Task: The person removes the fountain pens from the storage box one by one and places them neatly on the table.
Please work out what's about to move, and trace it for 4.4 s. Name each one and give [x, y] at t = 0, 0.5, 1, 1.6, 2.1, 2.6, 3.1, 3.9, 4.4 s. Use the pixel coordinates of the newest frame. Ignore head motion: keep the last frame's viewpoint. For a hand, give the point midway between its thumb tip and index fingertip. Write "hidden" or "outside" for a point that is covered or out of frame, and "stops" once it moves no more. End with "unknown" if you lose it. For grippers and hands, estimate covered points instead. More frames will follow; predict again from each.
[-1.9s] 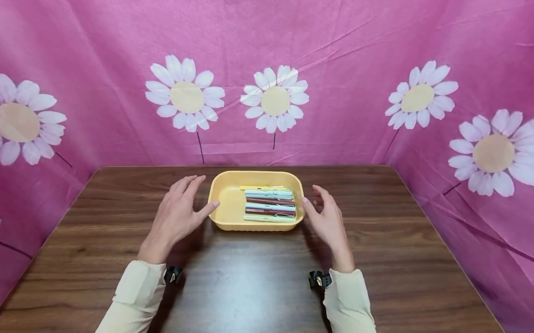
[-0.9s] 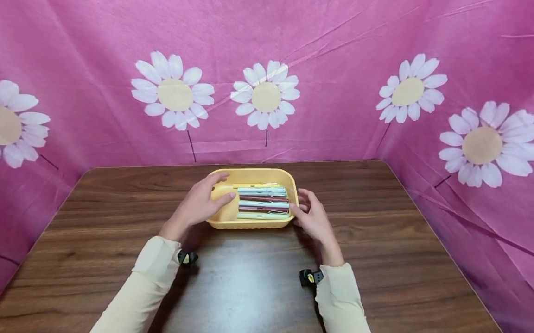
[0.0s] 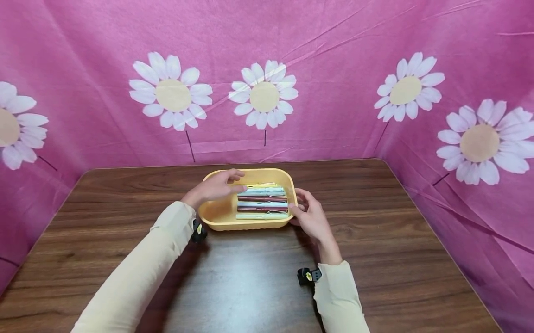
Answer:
yellow fountain pen: [257, 185] [258, 186] [258, 187] [257, 180] [241, 171] [223, 169] [209, 169] [184, 177] [170, 184]
left hand: [250, 182] [251, 188] [251, 193] [249, 185] [231, 176] [211, 175] [198, 174] [172, 182] [159, 187]

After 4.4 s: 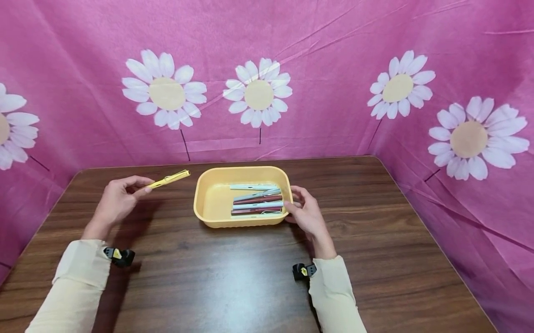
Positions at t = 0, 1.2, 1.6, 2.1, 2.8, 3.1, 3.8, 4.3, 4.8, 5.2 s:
yellow fountain pen: [164, 181] [147, 197] stops
left hand: [153, 186] [139, 198] [135, 196] [133, 194] [137, 185] [146, 181] [181, 178] [211, 186] [227, 188] [233, 189]

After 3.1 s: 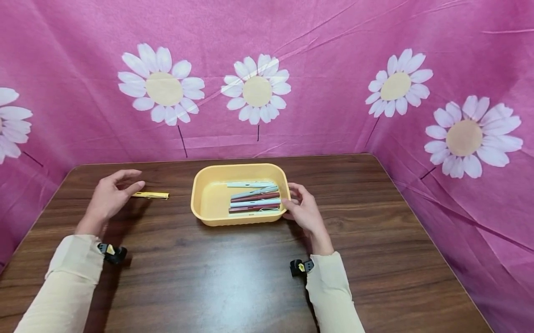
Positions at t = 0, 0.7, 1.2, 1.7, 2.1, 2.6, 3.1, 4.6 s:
left hand: [143, 178] [179, 175] [210, 183] [225, 185] [231, 186] [234, 177] [241, 179] [249, 189]

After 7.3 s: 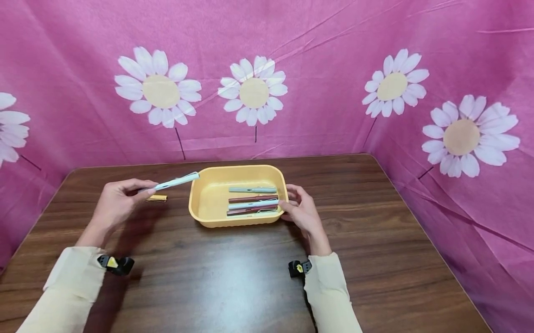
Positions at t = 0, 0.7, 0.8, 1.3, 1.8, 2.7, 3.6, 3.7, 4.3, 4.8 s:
light blue fountain pen: [174, 182] [142, 196] [142, 197] [130, 204] [134, 205] stops
left hand: [156, 188] [126, 204] [124, 205] [116, 209] [122, 210] [123, 207] [121, 207] [120, 207] [121, 203] [117, 198]

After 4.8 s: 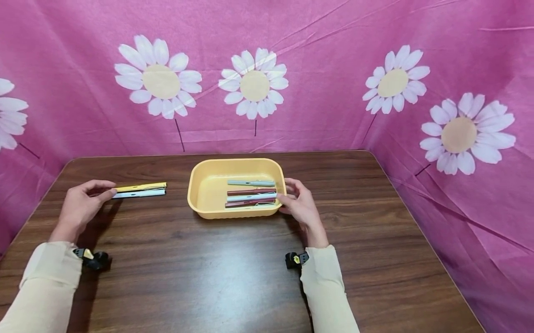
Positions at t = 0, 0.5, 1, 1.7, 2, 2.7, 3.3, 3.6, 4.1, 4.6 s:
left hand: [117, 188] [135, 178] [166, 176] [197, 180] [216, 182] [230, 179] [241, 174] [249, 180] [246, 185] [243, 182]

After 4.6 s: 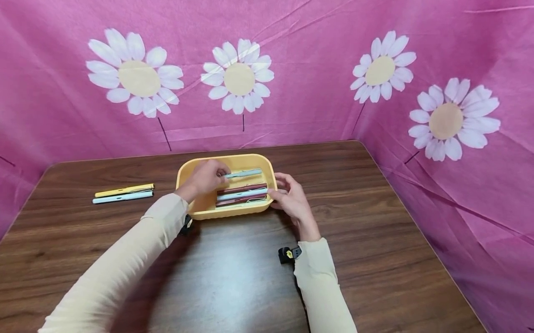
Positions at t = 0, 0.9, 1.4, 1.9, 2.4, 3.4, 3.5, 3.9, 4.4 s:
gray-green fountain pen: [239, 174] [217, 168] [193, 166] [165, 168] [146, 175] [120, 194] [120, 198] [122, 205] [124, 204]
left hand: [232, 179] [206, 173] [182, 174] [154, 176] [133, 184] [107, 203] [107, 205] [109, 211] [111, 209]

